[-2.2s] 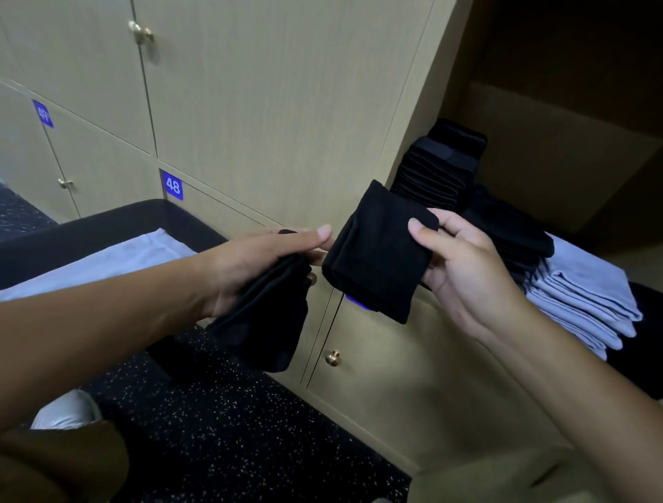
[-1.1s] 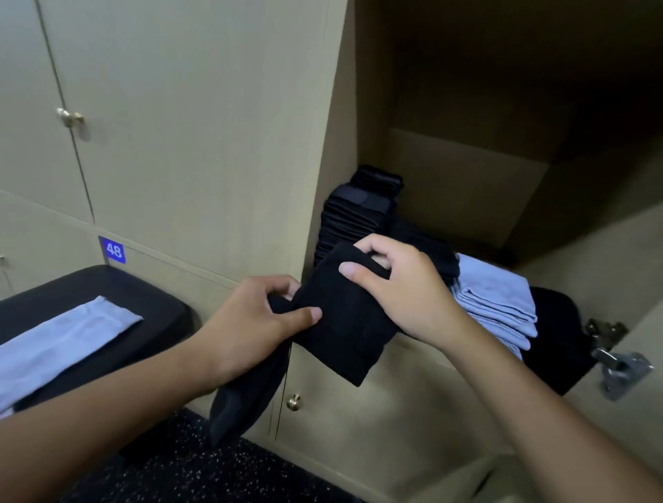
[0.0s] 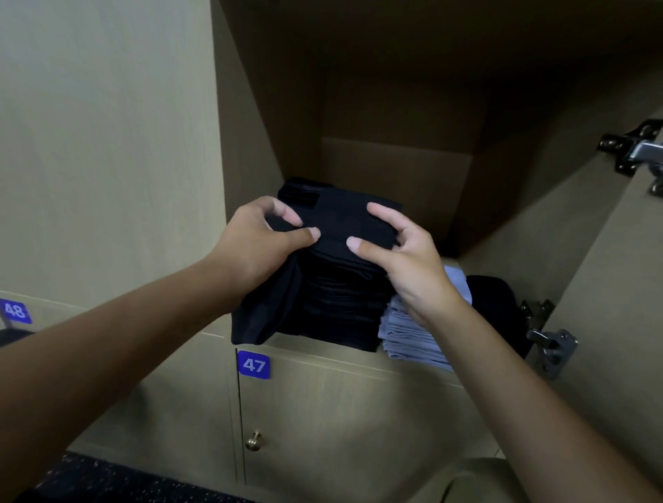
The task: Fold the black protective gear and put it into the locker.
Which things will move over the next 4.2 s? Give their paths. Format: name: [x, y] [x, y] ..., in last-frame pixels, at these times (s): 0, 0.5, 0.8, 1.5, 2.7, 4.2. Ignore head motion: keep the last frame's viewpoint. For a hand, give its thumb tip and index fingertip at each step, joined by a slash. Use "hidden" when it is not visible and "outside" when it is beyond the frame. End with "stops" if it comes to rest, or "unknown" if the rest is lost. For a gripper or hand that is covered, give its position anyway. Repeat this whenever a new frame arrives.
black protective sleeve: [347, 228] [353, 233] [348, 237] [343, 244] [326, 248] [357, 246]
black protective sleeve with grey arc: [265, 306] [268, 318] [261, 335] [258, 345] [243, 347] [199, 391]
left hand: [321, 227]/[301, 224] [327, 242]/[330, 238] [329, 261]/[334, 233] [331, 272]/[331, 238] [295, 270]/[300, 267] [184, 329]/[194, 315]
right hand: [347, 241]/[363, 208] [376, 238]/[375, 222] [360, 244]/[367, 225] [360, 246]/[366, 232] [329, 247]/[328, 238] [205, 331]/[217, 312]

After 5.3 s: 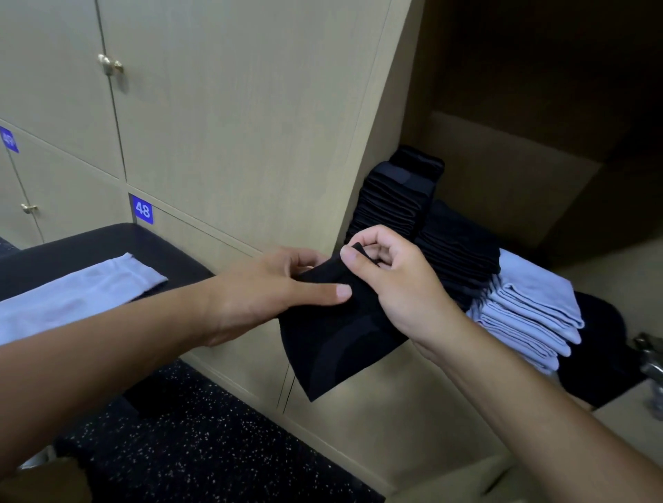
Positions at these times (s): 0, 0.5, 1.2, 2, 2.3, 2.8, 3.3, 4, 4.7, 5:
black protective sleeve with grey arc: [337, 327] [382, 293] [489, 227] [496, 209] [486, 213] [476, 222] [454, 216] [448, 221] [516, 250] [516, 250]
left hand: [343, 288]/[345, 288] [370, 254]/[372, 248] [450, 207]/[476, 201] [458, 210]/[460, 191] [446, 216]/[452, 193] [445, 228]/[455, 188] [434, 205]/[441, 197] [433, 189]/[435, 176] [315, 229]/[310, 218] [180, 252]/[178, 245]
right hand: [343, 250]/[345, 254] [383, 224]/[395, 214] [516, 196]/[531, 207] [506, 225]/[515, 209] [496, 223]/[508, 212] [491, 226]/[499, 223] [452, 209]/[462, 230] [423, 223]/[429, 206] [393, 207]/[394, 214] [251, 254]/[257, 256]

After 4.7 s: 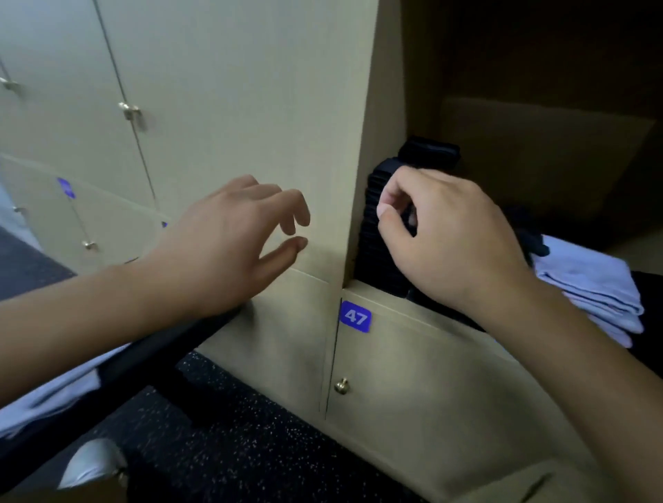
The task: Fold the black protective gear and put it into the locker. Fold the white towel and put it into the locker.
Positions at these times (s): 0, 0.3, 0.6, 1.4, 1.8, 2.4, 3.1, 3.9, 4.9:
white towel: [57, 386] [57, 386] [57, 386] [83, 316] [47, 303] [78, 320] [150, 324] [146, 277] [75, 307]
left hand: [305, 237]/[303, 226] [182, 274]/[183, 268] [81, 307]/[77, 300] [83, 314]/[81, 320] [80, 256]/[87, 268] [115, 290]/[127, 286] [179, 277]/[192, 273] [168, 292]/[158, 291] [121, 262]/[131, 258]
right hand: [384, 204]/[387, 212] [248, 268]/[256, 270] [177, 308]/[183, 289] [155, 317]/[160, 300] [155, 290]/[170, 247] [217, 265]/[214, 290] [226, 272]/[247, 236] [251, 232]/[240, 219] [229, 235]/[227, 264]

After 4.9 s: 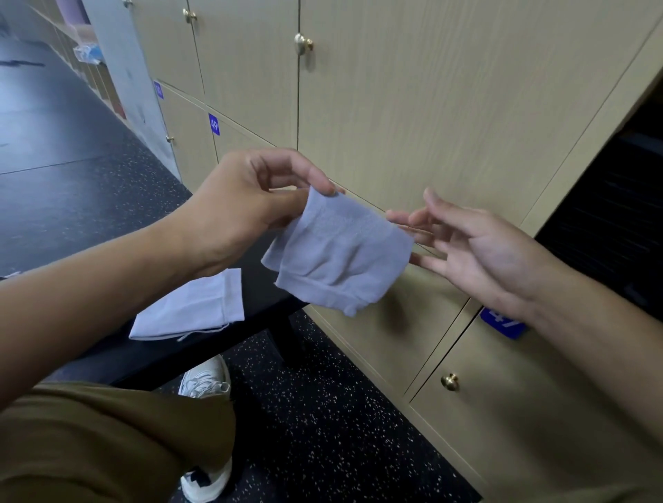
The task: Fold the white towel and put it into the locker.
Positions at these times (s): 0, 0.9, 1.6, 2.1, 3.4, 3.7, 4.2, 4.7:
white towel: [340, 249] [339, 236] [371, 243] [392, 240] outside hidden hidden hidden
left hand: [307, 203]/[325, 202] [308, 185]/[319, 179] [330, 200]/[336, 199] [336, 178]/[348, 200] outside outside outside outside
right hand: [422, 196]/[409, 227] [414, 204]/[404, 231] [426, 188]/[405, 211] [427, 185]/[417, 197] outside outside outside outside

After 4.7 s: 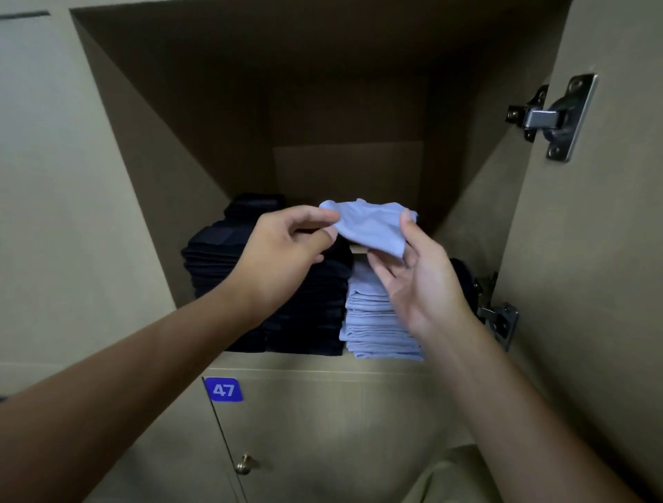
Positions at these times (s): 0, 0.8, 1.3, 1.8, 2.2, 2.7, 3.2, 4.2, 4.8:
white towel: [371, 224] [390, 256] [388, 264] [369, 268] [381, 274] [366, 285] stops
left hand: [328, 230]/[337, 215] [349, 297]/[361, 258] [350, 314]/[354, 286] [350, 330]/[357, 292] [336, 314]/[343, 272] [279, 317]/[287, 278] [102, 393]/[122, 361] outside outside
right hand: [399, 218]/[378, 215] [404, 261]/[401, 240] [402, 264]/[399, 257] [367, 251]/[368, 239] [362, 271]/[363, 255] [356, 266]/[352, 254] [220, 303]/[215, 295] outside outside

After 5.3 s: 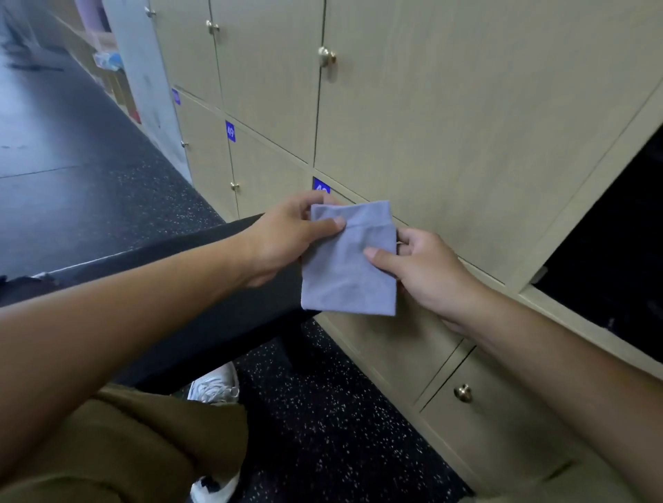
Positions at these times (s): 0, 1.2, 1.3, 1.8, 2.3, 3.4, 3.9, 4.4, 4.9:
white towel: [349, 259] [440, 302] [444, 301] [447, 301] [478, 252] outside outside outside hidden
left hand: [347, 221]/[344, 221] [404, 264]/[405, 261] [408, 274]/[414, 270] [416, 265]/[412, 259] [412, 224]/[412, 213] [562, 261]/[548, 230] outside outside outside
right hand: [368, 251]/[364, 239] [455, 274]/[442, 273] [462, 269]/[449, 266] [460, 266]/[443, 259] [543, 228]/[482, 262] [634, 267]/[606, 240] outside outside outside

